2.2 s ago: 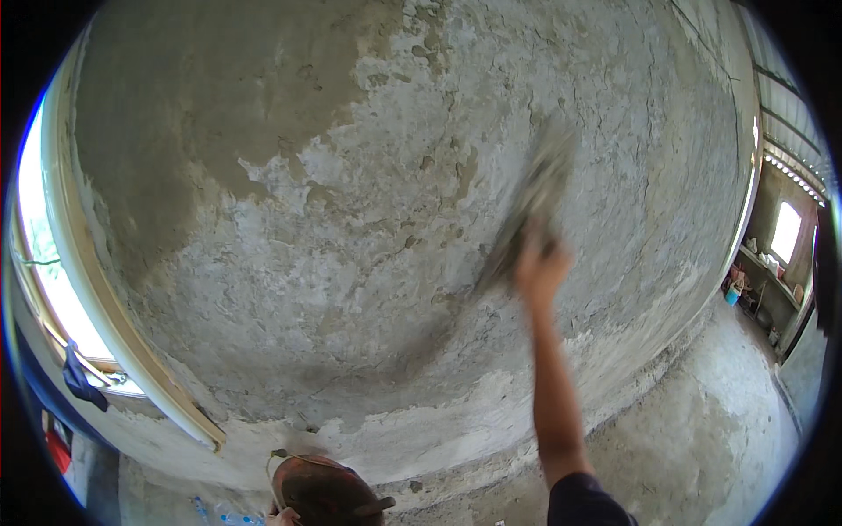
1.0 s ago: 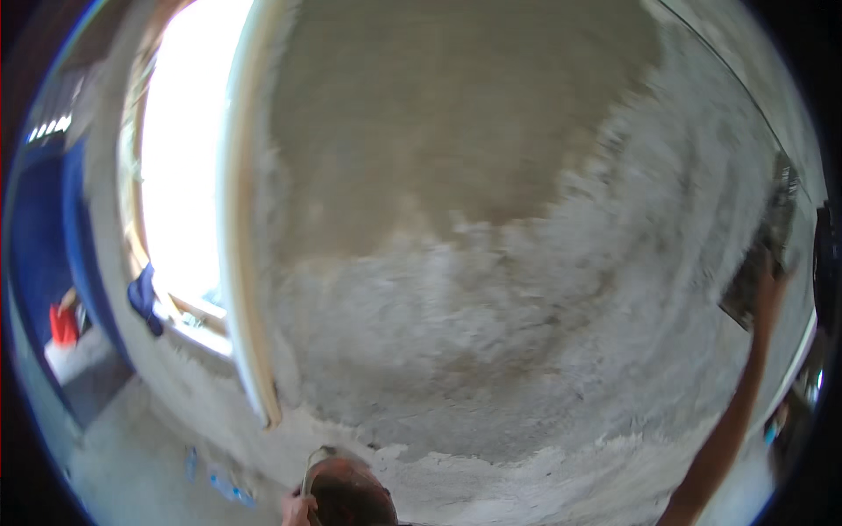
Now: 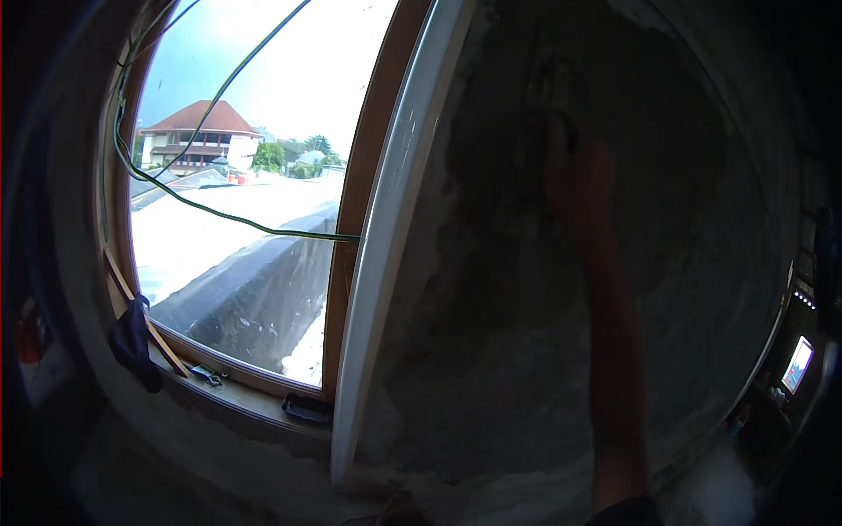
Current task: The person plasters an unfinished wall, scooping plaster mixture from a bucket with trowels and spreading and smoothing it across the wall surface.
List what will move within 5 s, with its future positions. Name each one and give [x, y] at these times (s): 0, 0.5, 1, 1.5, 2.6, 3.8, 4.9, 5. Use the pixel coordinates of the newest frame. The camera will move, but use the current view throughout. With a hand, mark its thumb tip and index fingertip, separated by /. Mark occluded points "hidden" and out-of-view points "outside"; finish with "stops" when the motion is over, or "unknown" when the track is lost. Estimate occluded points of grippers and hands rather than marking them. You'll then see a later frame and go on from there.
orange plaster bucket: [392, 513] [398, 512] [398, 509] [403, 510] [399, 513] [422, 517] outside outside
rectangular finishing trowel: [553, 118] [526, 148] [580, 174] [561, 149] [615, 88] [626, 107] [521, 503] [507, 515]
left hand: outside outside/[383, 523] outside [386, 524]/[388, 519] [386, 523]/[385, 520] outside/[399, 520] outside outside
right hand: [548, 103]/[562, 105] [523, 122]/[540, 111] [592, 167]/[599, 155] [581, 165]/[586, 152] [621, 69]/[640, 58] [631, 122]/[646, 116] outside/[535, 523] outside/[531, 519]

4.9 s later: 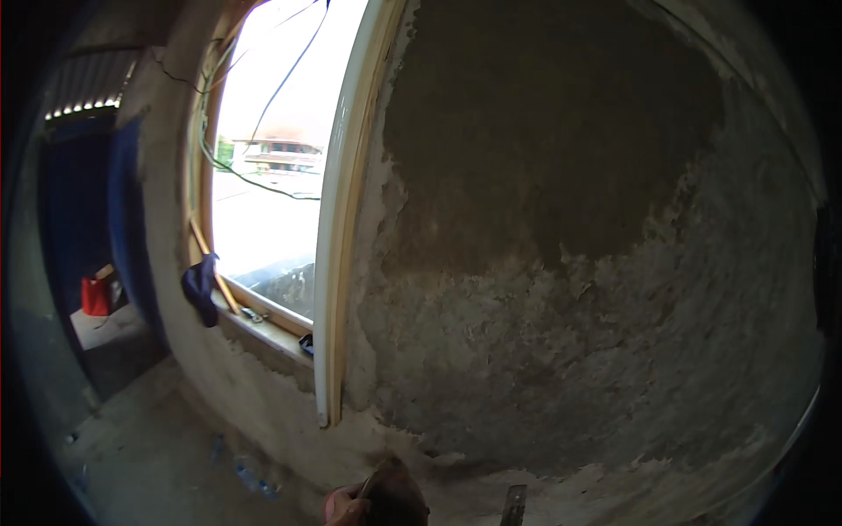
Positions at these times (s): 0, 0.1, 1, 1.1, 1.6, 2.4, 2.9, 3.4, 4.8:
orange plaster bucket: [387, 497] [397, 507] [384, 517] [377, 516] [368, 510] [374, 520] [362, 511] [336, 506] [345, 491]
rectangular finishing trowel: [513, 506] [493, 514] [436, 520] [430, 518] [422, 510] [432, 524] [420, 507] [383, 495] [392, 511]
pointed scooping trowel: hidden hidden outside outside outside outside [373, 525] [471, 485] hidden
left hand: [369, 507]/[368, 490] [372, 509]/[373, 492] [357, 506]/[371, 485] [350, 504]/[364, 485] [340, 500]/[354, 479] [353, 513]/[369, 492] [329, 507]/[339, 480] [329, 495]/[333, 476] [337, 495]/[345, 481]
right hand: outside outside outside/[419, 520] outside outside outside outside [495, 517]/[478, 509] outside

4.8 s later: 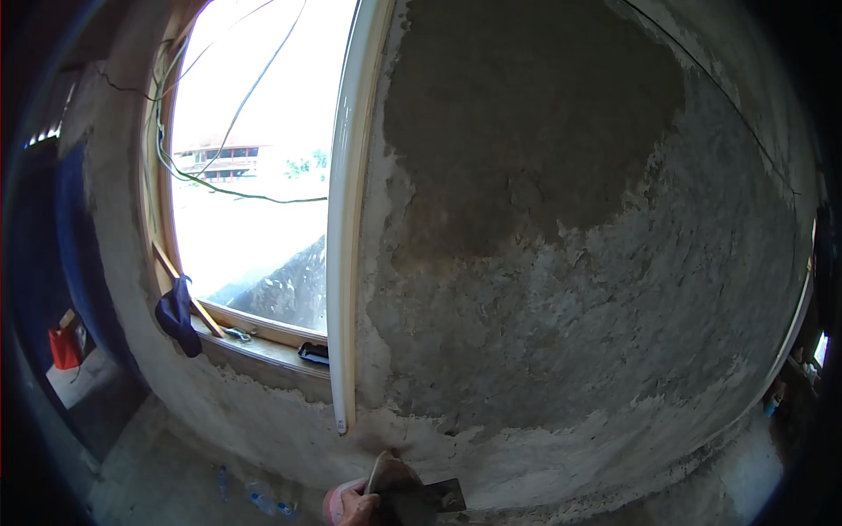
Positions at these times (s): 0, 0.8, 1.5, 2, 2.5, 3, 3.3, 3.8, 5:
orange plaster bucket: [382, 494] [410, 492] [388, 497] [391, 492] [385, 490] [389, 486] [390, 489] [388, 488] [380, 491]
rectangular finishing trowel: [432, 500] [462, 502] [516, 312] [549, 240] [598, 166] [522, 278] [524, 164] [553, 271] [522, 192]
left hand: [376, 501]/[377, 485] [379, 499]/[382, 485] [352, 494]/[351, 474] [358, 490]/[358, 470] [354, 489]/[353, 466] [359, 490]/[358, 469] [360, 494]/[359, 472] [357, 492]/[356, 470] [348, 487]/[351, 467]
right hand: outside/[451, 520] [439, 509]/[440, 502] [531, 337]/[556, 317] [557, 264]/[577, 258] [602, 182]/[619, 182] [549, 258]/[562, 255] [563, 162]/[572, 162] [558, 253]/[574, 252] [548, 196]/[557, 210]

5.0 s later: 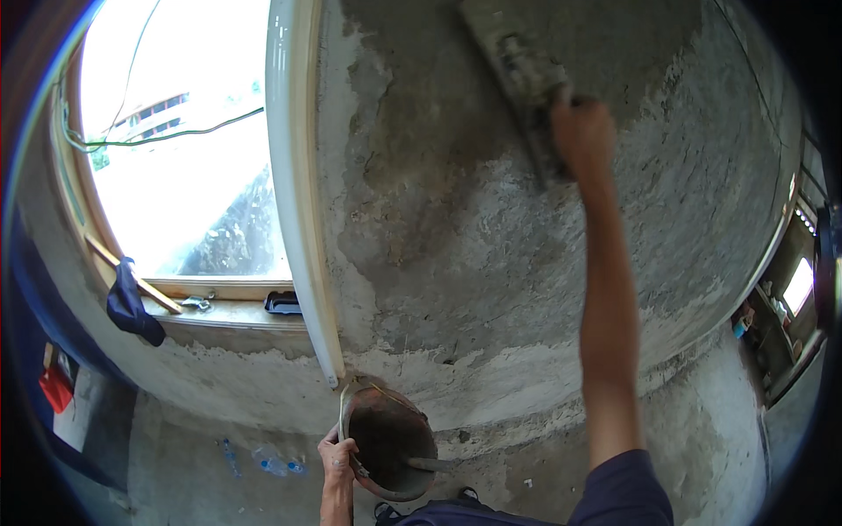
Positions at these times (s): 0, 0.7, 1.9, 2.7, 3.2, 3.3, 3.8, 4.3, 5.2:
rectangular finishing trowel: [524, 82] [545, 182] [517, 97] [511, 181] [509, 69] [494, 98] [523, 55] [509, 189] [548, 73]
right hand: [561, 89]/[566, 106] [576, 164]/[585, 170] [569, 100]/[576, 122] [525, 160]/[542, 171] [558, 53]/[572, 55] [544, 80]/[560, 97] [575, 33]/[587, 52] [519, 163]/[537, 166] [595, 72]/[602, 84]

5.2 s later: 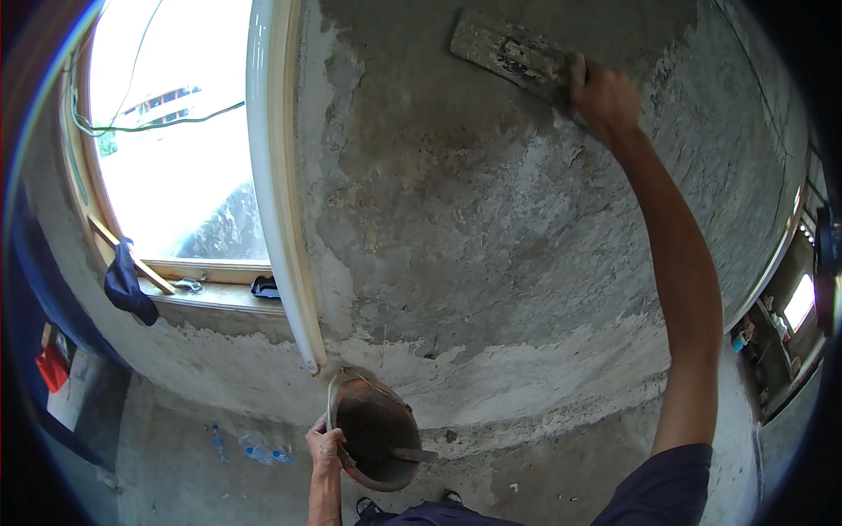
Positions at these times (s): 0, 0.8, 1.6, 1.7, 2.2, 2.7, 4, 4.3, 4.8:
orange plaster bucket: [374, 430] [359, 426] [444, 424] [444, 429] [434, 444] hidden [448, 457] [461, 461] [460, 464]
rectangular finishing trowel: [529, 66] [473, 135] [493, 352] [494, 373] [492, 450] hidden [480, 460] [476, 467] [503, 437]
pointed scooping trowel: [412, 455] [404, 458] hidden hidden hidden hidden [491, 479] [508, 483] [506, 476]
left hand: [342, 435]/[339, 409] [331, 435]/[327, 410] [417, 449]/[415, 435] [410, 457]/[407, 444] [406, 467]/[405, 458] [375, 453]/[367, 437] [425, 463]/[418, 434] [437, 471]/[428, 437] [428, 476]/[418, 447]
right hand: [575, 63]/[585, 77] [482, 120]/[509, 140] [422, 464]/[431, 469] [438, 463]/[441, 471] [552, 419]/[552, 404] outside [494, 476]/[497, 457] [483, 464]/[481, 448] [500, 450]/[492, 439]

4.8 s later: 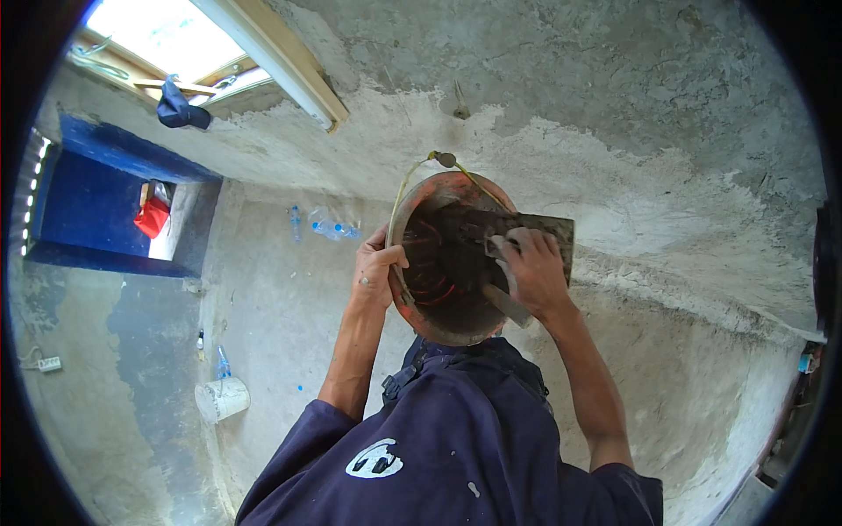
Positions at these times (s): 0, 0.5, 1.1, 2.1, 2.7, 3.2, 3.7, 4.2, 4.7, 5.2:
orange plaster bucket: [453, 259] [458, 254] [428, 232] [387, 214] [397, 213] [401, 215] [389, 217] [362, 210] [331, 175] [369, 189]
rectangular finishing trowel: [516, 246] [514, 245] [526, 226] hidden hidden hidden [660, 174] hidden hidden hidden
pointed scooping trowel: [501, 301] [506, 301] [474, 273] [426, 244] [439, 250] [444, 239] [445, 250] [403, 246] hidden hidden
left hand: [406, 259]/[409, 220] [406, 254]/[411, 212] [379, 233]/[382, 195] [349, 216]/[350, 190] [359, 216]/[359, 189] [365, 230]/[360, 204] [362, 217]/[361, 186] [338, 229]/[335, 203] [309, 208]/[316, 191] [333, 206]/[337, 183]
right hand: [506, 262]/[500, 241] [508, 251]/[506, 231] [569, 241]/[537, 237] unknown

